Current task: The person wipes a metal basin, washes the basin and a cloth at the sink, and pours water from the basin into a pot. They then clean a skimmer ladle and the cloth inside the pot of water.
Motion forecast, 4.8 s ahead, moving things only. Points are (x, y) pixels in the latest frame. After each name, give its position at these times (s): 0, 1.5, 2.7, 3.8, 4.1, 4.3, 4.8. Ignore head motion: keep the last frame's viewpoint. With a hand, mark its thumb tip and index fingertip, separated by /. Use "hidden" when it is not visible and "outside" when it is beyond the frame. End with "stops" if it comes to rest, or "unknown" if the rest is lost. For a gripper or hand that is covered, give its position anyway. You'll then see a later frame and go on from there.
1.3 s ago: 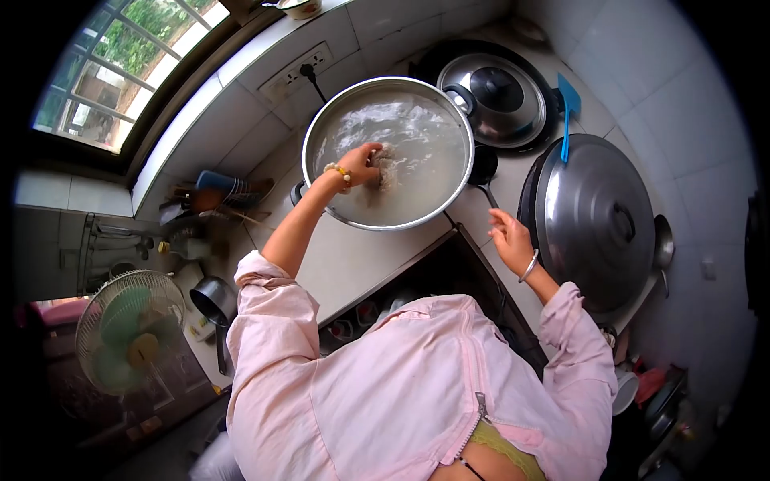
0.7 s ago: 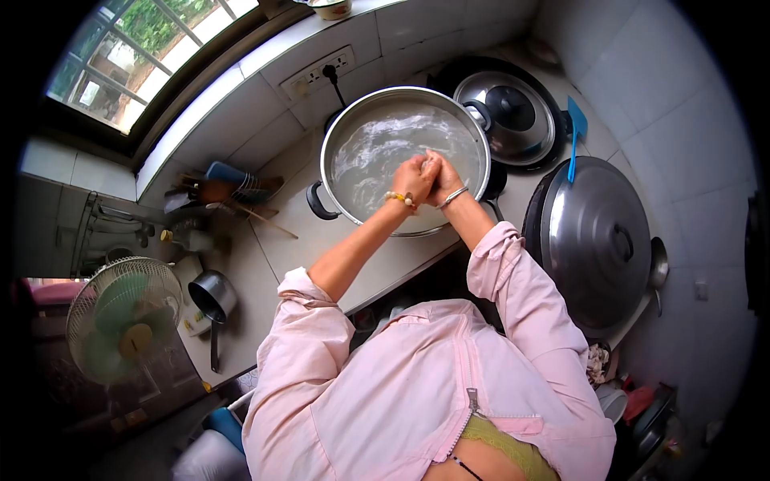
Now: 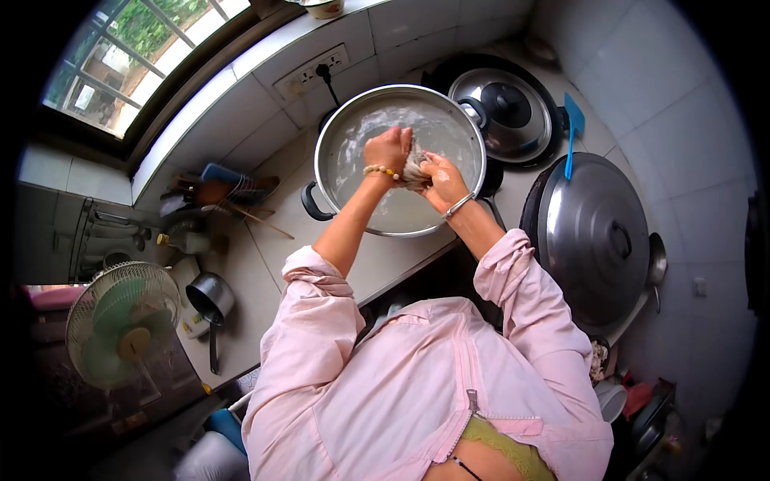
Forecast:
beige dishcloth: (414, 168) (448, 129) (409, 217) (349, 124) (352, 194) (392, 213) (424, 170)
left hand: (409, 130)/(398, 139) (428, 114)/(434, 111) (407, 222)/(420, 223) (338, 137)/(337, 137) (342, 198)/(348, 197) (383, 220)/(391, 217) (399, 173)/(403, 160)
right hand: (423, 161)/(416, 148) (467, 170)/(470, 143) (466, 168)/(472, 148) (471, 174)/(478, 145) (471, 174)/(478, 146) (472, 174)/(479, 147) (459, 176)/(458, 147)

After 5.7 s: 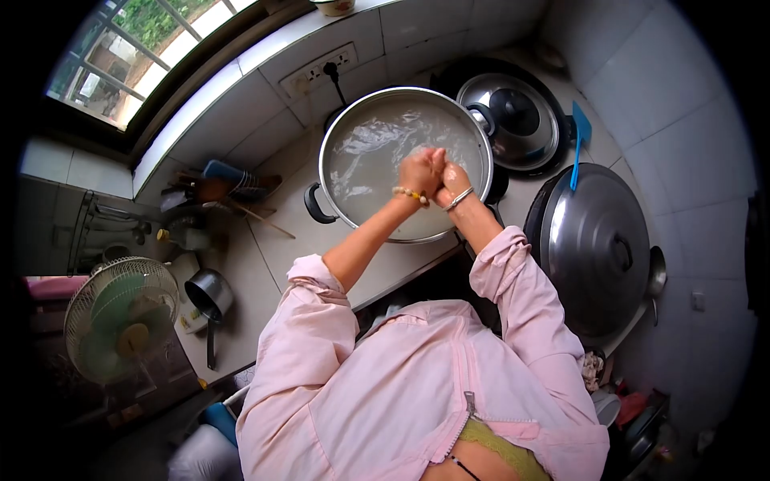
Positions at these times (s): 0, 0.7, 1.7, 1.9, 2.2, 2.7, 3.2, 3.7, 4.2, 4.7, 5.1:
beige dishcloth: hidden (422, 158) (431, 158) (420, 148) (400, 164) (408, 165) (417, 166) (425, 167) (410, 158) (496, 187) (507, 211)
left hand: (443, 150)/(437, 158) (391, 175)/(390, 169) (406, 160)/(401, 146) (420, 156)/(405, 143) (404, 183)/(402, 176) (415, 177)/(417, 176) (402, 164)/(408, 155) (406, 153)/(408, 142) (396, 136)/(402, 142) (476, 122)/(470, 120) (509, 198)/(522, 198)
right hand: (434, 155)/(425, 155) (437, 178)/(438, 156) (439, 140)/(424, 139) (435, 143)/(413, 141) (404, 202)/(383, 158) (393, 165)/(378, 128) (393, 168)/(395, 147) (407, 153)/(404, 149) (426, 156)/(440, 134) (534, 188)/(529, 179) (539, 204)/(536, 198)

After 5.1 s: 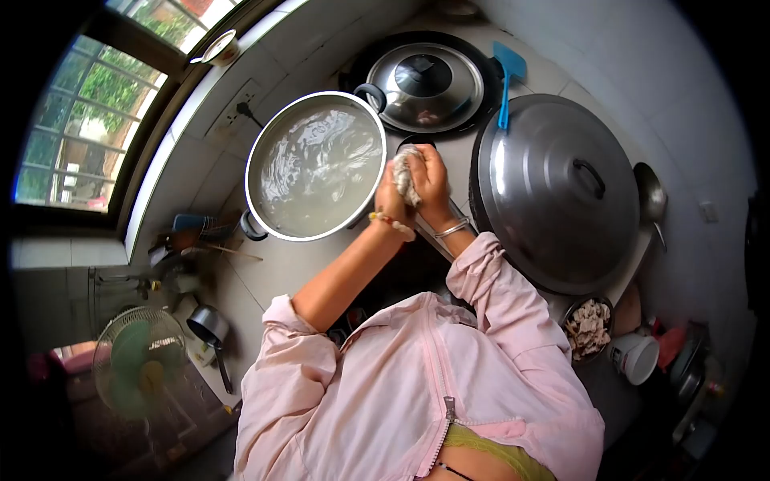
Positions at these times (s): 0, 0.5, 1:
beige dishcloth: (407, 176) (431, 163) (416, 177)
left hand: (391, 162)/(410, 157) (319, 252)/(327, 246) (244, 224)/(251, 223)
right hand: (411, 156)/(410, 152) (434, 148)/(437, 136) (375, 101)/(369, 103)

